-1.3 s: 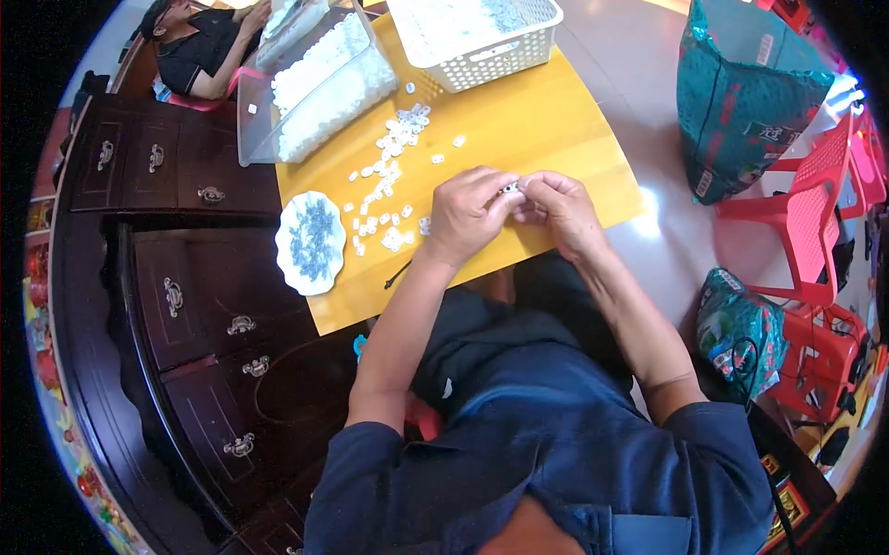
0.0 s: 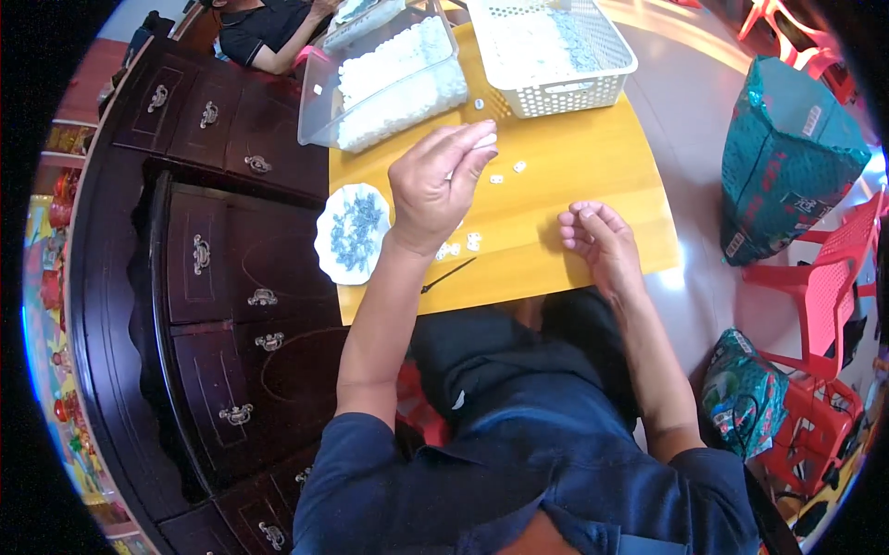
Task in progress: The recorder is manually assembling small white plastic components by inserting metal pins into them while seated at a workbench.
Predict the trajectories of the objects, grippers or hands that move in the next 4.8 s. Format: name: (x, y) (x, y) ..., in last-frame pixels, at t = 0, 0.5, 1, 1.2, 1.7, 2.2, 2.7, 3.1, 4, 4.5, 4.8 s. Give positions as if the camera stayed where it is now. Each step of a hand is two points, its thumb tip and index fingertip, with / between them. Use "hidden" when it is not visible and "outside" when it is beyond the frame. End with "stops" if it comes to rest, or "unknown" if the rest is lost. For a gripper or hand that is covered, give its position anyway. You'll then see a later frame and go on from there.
bunch of small white plastic pieces: (462, 147) (462, 147) (462, 147) (462, 147) (462, 147) (462, 147) (462, 147) (450, 173) (490, 184) stops
left hand: (485, 147)/(486, 126) (552, 225)/(571, 204) (556, 230)/(562, 208) (558, 229)/(562, 210) (559, 227)/(564, 209) (466, 80)/(464, 58) (374, 231)/(365, 211) (376, 225)/(375, 218) (369, 229)/(373, 224) stops
right hand: (585, 209)/(572, 209) (577, 213)/(563, 221) (571, 217)/(564, 224) (571, 218)/(565, 224) (572, 218)/(566, 228) (569, 219)/(562, 222) (568, 220)/(561, 219) (463, 188)/(448, 157) (507, 195)/(499, 144) unknown

